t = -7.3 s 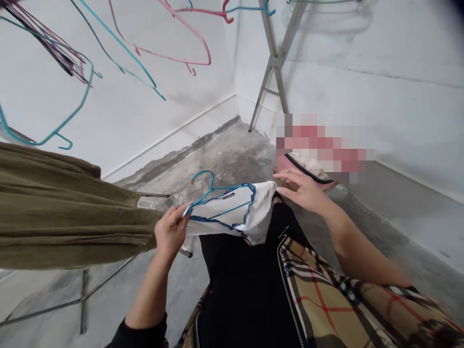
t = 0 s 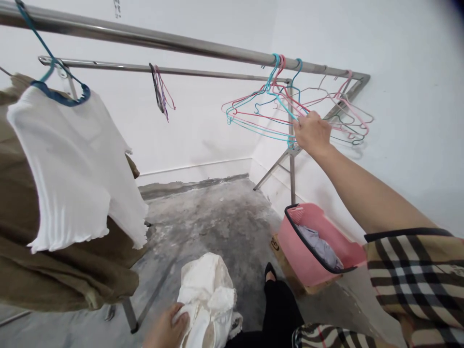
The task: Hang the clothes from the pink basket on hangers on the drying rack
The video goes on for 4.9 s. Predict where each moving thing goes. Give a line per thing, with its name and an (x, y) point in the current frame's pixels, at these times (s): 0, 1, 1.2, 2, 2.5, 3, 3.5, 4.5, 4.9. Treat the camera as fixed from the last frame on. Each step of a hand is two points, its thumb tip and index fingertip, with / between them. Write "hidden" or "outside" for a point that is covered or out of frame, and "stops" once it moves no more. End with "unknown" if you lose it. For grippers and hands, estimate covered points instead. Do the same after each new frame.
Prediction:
cream lace top: (207, 300) (204, 306) (207, 301) (205, 303) (198, 294) (218, 309) (213, 305) (215, 296) (217, 296)
turquoise hanger: (265, 111) (263, 240) (262, 275) (256, 311) (257, 303) (243, 280) (233, 286) (193, 259) (205, 269)
left hand: (184, 313)/(184, 307) (198, 317)/(190, 305) (188, 304)/(189, 302) (181, 293)/(184, 276) (223, 301)/(230, 282) (219, 287)/(221, 278) (200, 283)/(208, 272) (163, 273)/(164, 269) (177, 280)/(176, 272)

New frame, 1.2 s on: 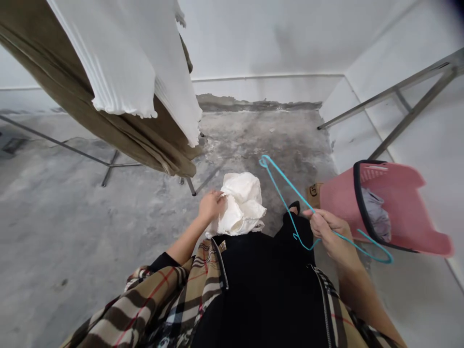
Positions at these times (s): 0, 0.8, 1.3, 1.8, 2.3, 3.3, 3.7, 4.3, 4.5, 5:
cream lace top: (239, 203) (238, 204) (234, 197) (248, 214) (243, 209) (245, 204) (247, 204) (275, 211) (290, 198) (291, 187)
turquoise hanger: (308, 213) (295, 240) (298, 235) (292, 211) (274, 208) (241, 171) (252, 185) (279, 176) (307, 147) (335, 76)
left hand: (225, 198)/(226, 197) (221, 191)/(225, 181) (256, 211)/(267, 202) (257, 202)/(260, 196) (240, 192)/(249, 186) (207, 170)/(209, 168) (218, 180)/(219, 174) (236, 159)/(237, 158) (232, 137)/(227, 130) (399, 173)/(363, 130)
right hand: (311, 215)/(302, 215) (284, 224)/(273, 231) (275, 207)/(270, 218) (293, 210)/(276, 201) (267, 205)/(264, 195) (301, 196)/(297, 191) (308, 199)/(302, 190) (366, 206)/(347, 207) (463, 208)/(419, 196) (377, 185)/(356, 176)

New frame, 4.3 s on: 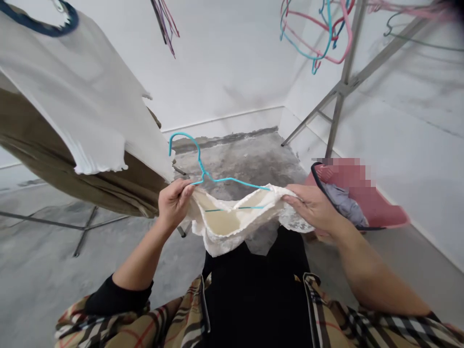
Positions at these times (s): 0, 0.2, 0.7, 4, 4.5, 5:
cream lace top: (236, 220) (244, 206) (230, 198) (145, 114) stops
turquoise hanger: (218, 190) (234, 167) (218, 142) hidden (109, 6) (109, 6)
light gray garment: (344, 205) (344, 205) (344, 205) (438, 123) (365, 152) (379, 138)
left hand: (192, 186)/(197, 186) (189, 171)/(188, 167) (270, 170)/(260, 150) (306, 201)/(298, 179) (277, 166)/(279, 166) (272, 182)/(263, 194)
right hand: (284, 196)/(281, 201) (314, 181)/(304, 181) (265, 180)/(261, 177) outside unknown

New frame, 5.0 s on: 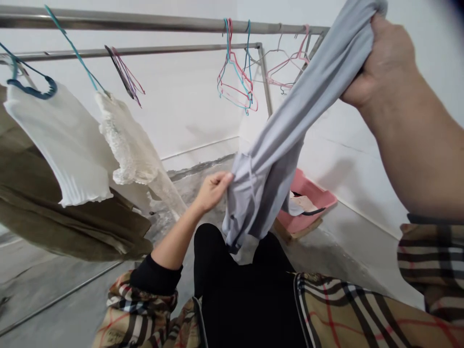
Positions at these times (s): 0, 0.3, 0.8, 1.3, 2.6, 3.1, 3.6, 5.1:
turquoise hanger: (234, 79) (234, 79) (234, 79) (234, 79) (225, 76) (280, 208) (277, 217) (276, 202)
light gray garment: (283, 145) (303, 133) (294, 139) (260, 190) (215, 207) (222, 200) hidden (252, 200)
left hand: (238, 177)/(236, 189) (266, 201)/(267, 191) (266, 180)/(253, 157) (239, 197)/(240, 201) (211, 178)/(212, 182) (209, 178)/(211, 180) unknown
right hand: (358, 12)/(323, 25) (323, 28)/(300, 42) (302, 55)/(287, 84) (276, 140)/(281, 144) (240, 92)/(238, 98) (286, 203)/(280, 202) (281, 209)/(274, 215) (276, 187)/(265, 196)

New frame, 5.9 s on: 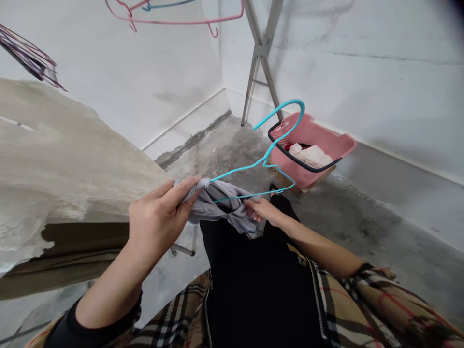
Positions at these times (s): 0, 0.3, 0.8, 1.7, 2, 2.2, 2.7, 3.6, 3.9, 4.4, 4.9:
turquoise hanger: (254, 174) (244, 174) (224, 179) (211, 189) (208, 189) (206, 187) (208, 190) (203, 171) (218, 169) (220, 175) (215, 174)
light gray garment: (225, 205) (216, 208) (219, 202) (218, 211) (217, 211) (218, 211) (219, 211) (222, 189) (227, 186) (238, 196) (233, 197)
left hand: (195, 192)/(196, 178) (186, 198)/(186, 184) (177, 202)/(177, 192) (166, 218)/(165, 210) (165, 219)/(164, 210) (164, 217)/(162, 210) (168, 219)/(166, 212) (173, 202)/(170, 197) (180, 198)/(180, 192) (184, 199)/(184, 194) (175, 189)/(175, 184)
right hand: (244, 202)/(248, 210) (243, 199)/(241, 210) (267, 181)/(269, 183) (273, 170)/(275, 174) (273, 170)/(274, 175) (273, 170)/(274, 175) (275, 170)/(275, 175) (285, 170)/(286, 165) (276, 157)/(273, 138) (279, 169)/(277, 171) (277, 169)/(268, 168)

